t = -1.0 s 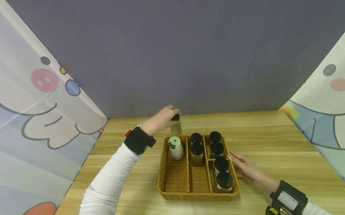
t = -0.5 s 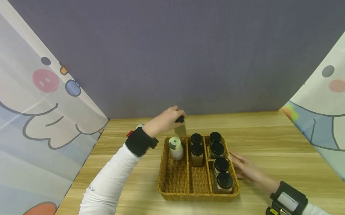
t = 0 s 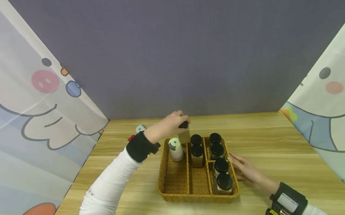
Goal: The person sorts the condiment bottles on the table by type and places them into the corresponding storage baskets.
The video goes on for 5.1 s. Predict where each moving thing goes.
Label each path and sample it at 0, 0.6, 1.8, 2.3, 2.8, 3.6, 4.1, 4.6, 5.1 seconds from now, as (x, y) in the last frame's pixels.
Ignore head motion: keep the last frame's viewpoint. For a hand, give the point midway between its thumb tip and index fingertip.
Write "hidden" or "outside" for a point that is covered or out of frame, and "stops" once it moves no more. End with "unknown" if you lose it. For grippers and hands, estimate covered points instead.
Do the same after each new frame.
black-lidded spice jar: (184, 133) (188, 142) (194, 156) (196, 162) (197, 166) (198, 171) stops
left hand: (189, 129) (194, 138) (198, 155) (201, 161) (202, 167) (204, 174) stops

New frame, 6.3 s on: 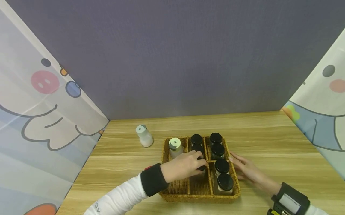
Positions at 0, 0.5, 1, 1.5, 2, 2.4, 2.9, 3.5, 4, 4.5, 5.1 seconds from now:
left hand: (205, 174) (199, 168) (178, 150) (165, 141) (154, 133) (150, 129) (147, 128) (146, 129) stops

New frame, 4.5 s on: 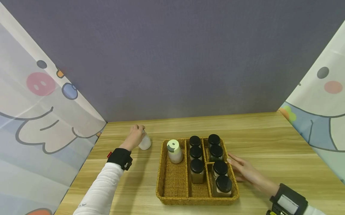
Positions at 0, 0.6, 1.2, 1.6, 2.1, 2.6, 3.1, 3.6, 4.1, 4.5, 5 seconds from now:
white shaker with pale blue cap: (143, 140) (143, 140) (144, 139) (145, 138) (147, 138) (151, 140) (152, 144) (155, 147) (157, 152) (160, 157) (164, 160)
left hand: (143, 133) (143, 133) (145, 131) (146, 130) (147, 130) (151, 132) (153, 136) (156, 140) (158, 148) (162, 153) (167, 156)

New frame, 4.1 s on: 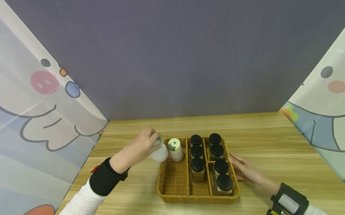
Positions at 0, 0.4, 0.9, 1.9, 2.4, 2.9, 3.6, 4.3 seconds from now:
white shaker with pale blue cap: (158, 150) (161, 154) (165, 158) (171, 166) (173, 167) (174, 168) stops
left hand: (159, 146) (163, 151) (168, 154) (174, 163) (176, 166) (177, 168) stops

